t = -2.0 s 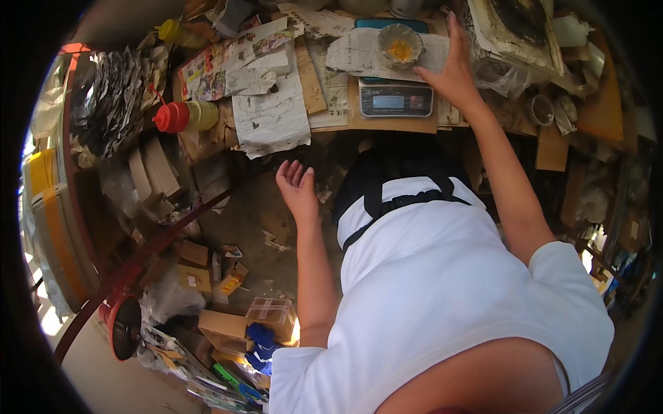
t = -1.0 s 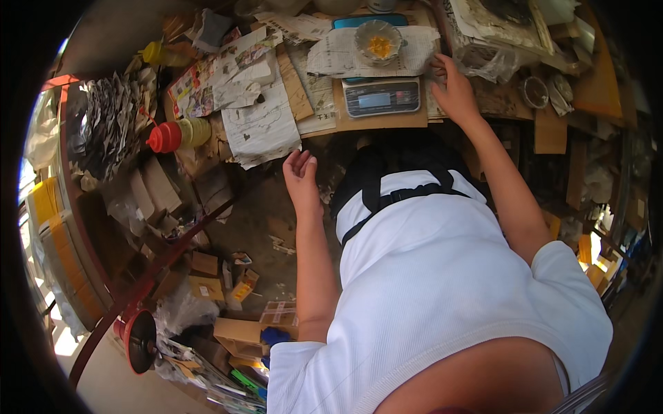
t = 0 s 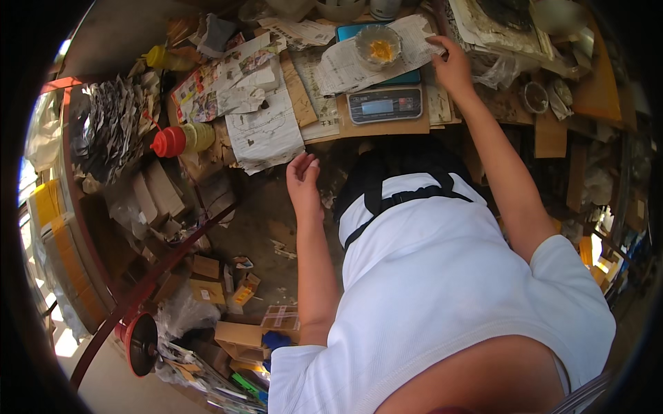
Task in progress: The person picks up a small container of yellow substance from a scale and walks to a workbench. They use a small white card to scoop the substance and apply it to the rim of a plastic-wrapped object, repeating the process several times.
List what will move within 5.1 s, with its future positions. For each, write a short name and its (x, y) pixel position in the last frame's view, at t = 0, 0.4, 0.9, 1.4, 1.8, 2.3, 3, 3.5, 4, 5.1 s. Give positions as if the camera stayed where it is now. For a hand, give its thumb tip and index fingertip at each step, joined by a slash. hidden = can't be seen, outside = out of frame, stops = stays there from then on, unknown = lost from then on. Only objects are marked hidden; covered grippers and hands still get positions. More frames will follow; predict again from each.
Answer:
right hand: (432, 54)/(428, 38) (430, 72)/(428, 58) (433, 67)/(438, 45) (438, 74)/(440, 54) (437, 79)/(436, 60) (434, 82)/(432, 64) (376, 69)/(385, 19) (374, 64)/(381, 14) (407, 62)/(418, 27) (369, 66)/(380, 17)

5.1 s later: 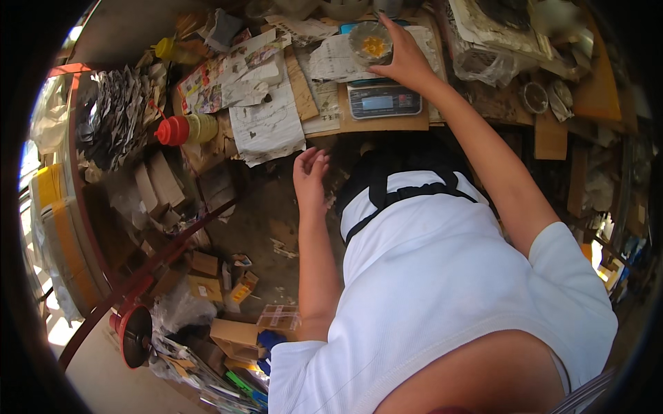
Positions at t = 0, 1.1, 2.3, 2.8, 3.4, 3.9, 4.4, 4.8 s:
plastic-lined cup of yellow substance: (371, 45) (388, 47) (389, 47) (393, 45) (416, 94) (480, 114) (502, 127) (511, 140)
left hand: (321, 156)/(315, 150) (322, 155)/(316, 149) (320, 155)/(315, 150) (318, 150)/(316, 141) (371, 92)/(398, 80) (448, 94)/(460, 94) (472, 123)/(481, 113) (489, 141)/(488, 126)
right hand: (370, 64)/(382, 16) (419, 54)/(433, 27) (396, 70)/(409, 26) (388, 69)/(406, 9) (424, 136)/(443, 47) (472, 153)/(518, 83) (513, 164)/(543, 95) (526, 169)/(546, 102)

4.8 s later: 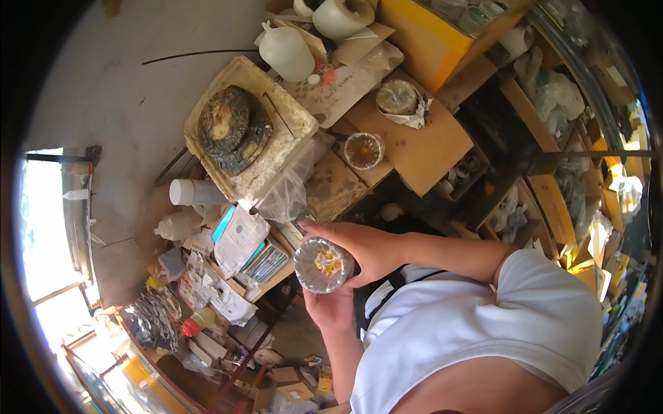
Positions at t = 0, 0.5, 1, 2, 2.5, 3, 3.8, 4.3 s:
plastic-lined cup of yellow substance: (323, 265) (329, 298) (326, 391) outside outside outside outside outside
left hand: (303, 283)/(311, 257) (314, 310)/(319, 287) (330, 392)/(322, 378) outside outside outside outside outside
right hand: (346, 283)/(305, 224) (354, 311)/(297, 275) (338, 391)/(295, 395) outside outside outside outside outside

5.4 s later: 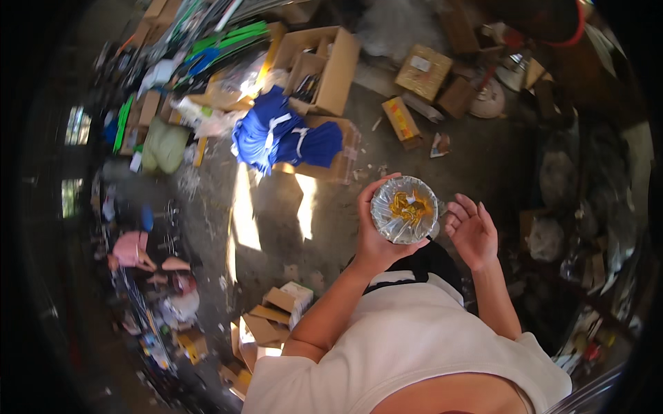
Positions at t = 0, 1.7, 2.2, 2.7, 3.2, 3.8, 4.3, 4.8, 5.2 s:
plastic-lined cup of yellow substance: (404, 210) (185, 322) (161, 329) (165, 349) (174, 369) (168, 372) stops
left hand: (425, 242)/(379, 183) (181, 315)/(189, 328) (157, 324)/(166, 334) (161, 344)/(169, 353) (171, 364)/(177, 371) (165, 369)/(171, 375) stops
right hand: (482, 204)/(457, 197) (166, 302)/(168, 303) (156, 293)/(157, 293) (156, 318)/(157, 317) (164, 341)/(165, 341) (156, 345)/(156, 346) (164, 343)/(162, 343) (162, 343)/(162, 342) (157, 344)/(157, 343)

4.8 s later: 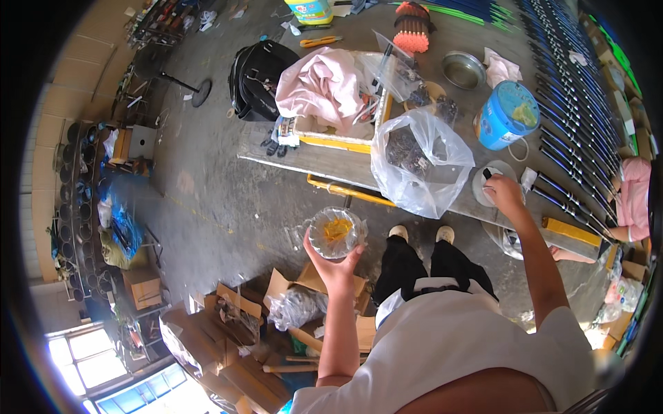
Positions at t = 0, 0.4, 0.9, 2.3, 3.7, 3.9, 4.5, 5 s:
plastic-lined cup of yellow substance: (336, 233) (350, 249) (274, 262) (150, 126) outside outside outside (198, 27)
white paper card: hidden hidden hidden hidden (332, 20) (332, 22) (295, 0) (187, 40)
left hand: (363, 247)/(314, 227) (379, 259)/(328, 245) (291, 265)/(262, 264) (151, 126)/(148, 128) outside outside outside (203, 21)/(193, 32)
right hand: (489, 192)/(486, 184) (501, 185)/(504, 184) (333, 216)/(330, 209) (204, 90)/(209, 89) (320, 21)/(329, 18) (319, 23)/(329, 21) (280, 8)/(285, 7) (182, 44)/(183, 46)

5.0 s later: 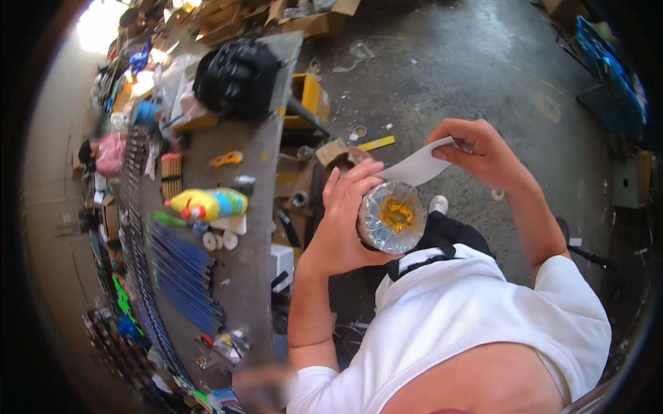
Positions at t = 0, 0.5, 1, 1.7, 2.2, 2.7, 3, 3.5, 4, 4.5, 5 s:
plastic-lined cup of yellow substance: (393, 217) (545, 104) (552, 20) hidden hidden hidden hidden hidden hidden hidden hidden
white paper card: (416, 167) (553, 87) (559, 21) hidden hidden hidden hidden hidden hidden hidden hidden
left hand: (397, 250)/(387, 183) (542, 129)/(546, 86) (548, 22)/(555, 17) unknown
right hand: (437, 155)/(428, 146) (557, 91)/(558, 88) (557, 20)/(557, 19) unknown

